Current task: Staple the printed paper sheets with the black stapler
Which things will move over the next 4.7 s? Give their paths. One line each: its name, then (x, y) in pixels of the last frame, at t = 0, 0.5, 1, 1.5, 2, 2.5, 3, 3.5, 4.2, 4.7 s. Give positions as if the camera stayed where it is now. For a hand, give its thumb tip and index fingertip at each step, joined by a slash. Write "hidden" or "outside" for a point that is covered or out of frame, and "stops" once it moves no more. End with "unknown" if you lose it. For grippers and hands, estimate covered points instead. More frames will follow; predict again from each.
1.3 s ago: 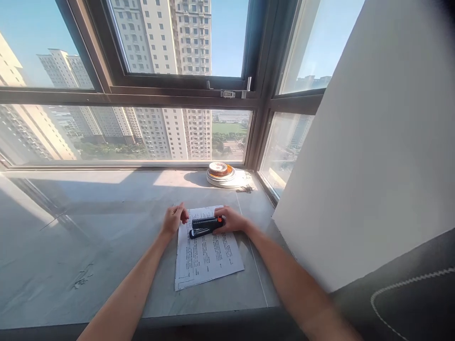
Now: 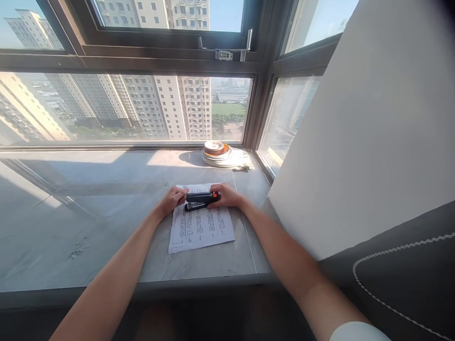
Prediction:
black stapler: (202, 200) (202, 201) (203, 198) (205, 198) (205, 198) (203, 199) (205, 183) (204, 186) (208, 198) (206, 201)
left hand: (190, 190)/(177, 203) (191, 189)/(180, 203) (189, 186)/(185, 199) (189, 186)/(189, 194) (171, 176)/(191, 182) (168, 175)/(188, 180) (179, 177)/(191, 182) (186, 182)/(190, 183) (181, 181)/(183, 181) (191, 187)/(190, 178)
right hand: (209, 209)/(216, 200) (208, 193)/(212, 198) (208, 203)/(212, 199) (218, 191)/(210, 194) (218, 192)/(211, 196) (204, 203)/(201, 194) (211, 187)/(200, 184) (211, 188)/(199, 187) (210, 201)/(208, 194) (207, 195)/(201, 189)

